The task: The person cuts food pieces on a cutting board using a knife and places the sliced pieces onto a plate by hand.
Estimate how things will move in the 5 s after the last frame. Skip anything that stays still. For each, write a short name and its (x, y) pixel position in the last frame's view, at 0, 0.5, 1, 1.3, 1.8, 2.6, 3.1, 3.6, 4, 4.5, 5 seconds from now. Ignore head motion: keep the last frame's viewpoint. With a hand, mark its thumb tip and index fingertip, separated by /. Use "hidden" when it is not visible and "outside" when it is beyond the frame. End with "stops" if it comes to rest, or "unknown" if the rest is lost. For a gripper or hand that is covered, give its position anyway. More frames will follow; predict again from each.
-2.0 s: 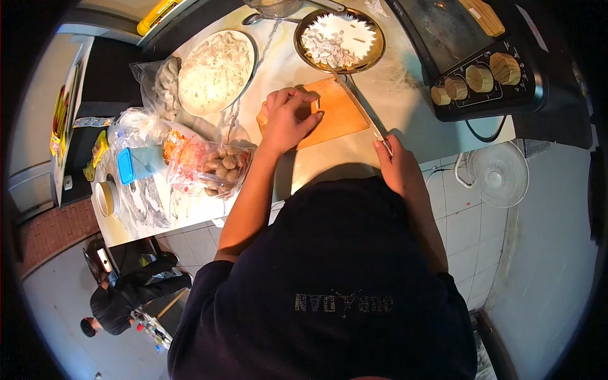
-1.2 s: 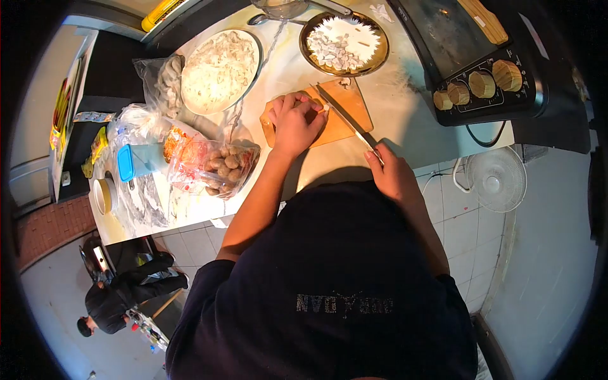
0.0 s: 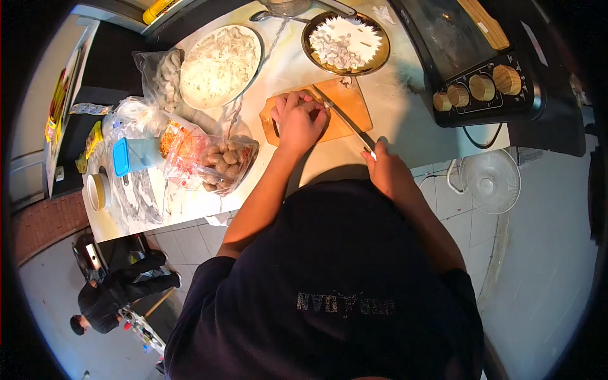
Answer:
long kitchen knife: (349, 122) (357, 117) (369, 119) (371, 118) (378, 119) (359, 120) (346, 126) (345, 124) (344, 122) (352, 121) (368, 120)
small pale meatball piece: hidden hidden hidden hidden (304, 122) (323, 108) (323, 108) (323, 108) (325, 106) stops
left hand: (322, 111)/(320, 107) (325, 112)/(322, 104) (331, 109)/(329, 100) (332, 106)/(327, 100) (323, 64)/(314, 45) (320, 113)/(318, 104) (320, 113)/(317, 108) (321, 112)/(318, 107) (319, 113)/(317, 110) (320, 113)/(317, 108) (326, 107)/(327, 99)
right hand: (364, 152)/(379, 152) (366, 147)/(375, 151) (377, 147)/(383, 154) (381, 148)/(386, 154) (385, 148)/(389, 153) (370, 148)/(376, 150) (360, 154)/(366, 153) (359, 153)/(369, 155) (359, 152)/(375, 154) (365, 151)/(375, 155) (378, 148)/(387, 154)

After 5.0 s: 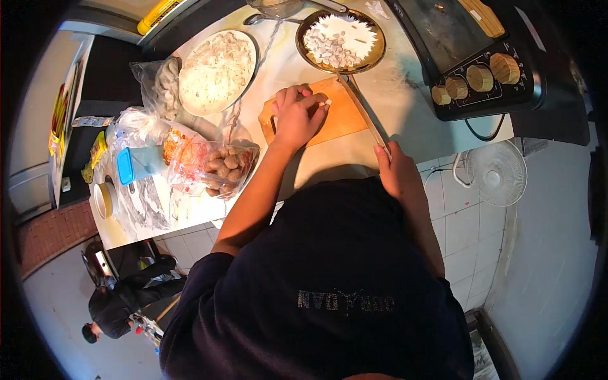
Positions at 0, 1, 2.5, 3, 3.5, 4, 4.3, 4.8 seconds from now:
long kitchen knife: (367, 118) (377, 117) (362, 117) (349, 122) (346, 124) (346, 122) (346, 123) (352, 115)
small pale meatball piece: (293, 129) (293, 129) (321, 108) stops
left hand: (323, 107)/(324, 99) (324, 51)/(315, 37) (319, 115)/(315, 105) stops
right hand: (378, 145)/(388, 151) (386, 144)/(394, 149) (376, 145)/(384, 149) (365, 152)/(373, 152) (363, 153)/(374, 156) (362, 152)/(377, 153) (362, 152)/(377, 152) (367, 147)/(378, 149)

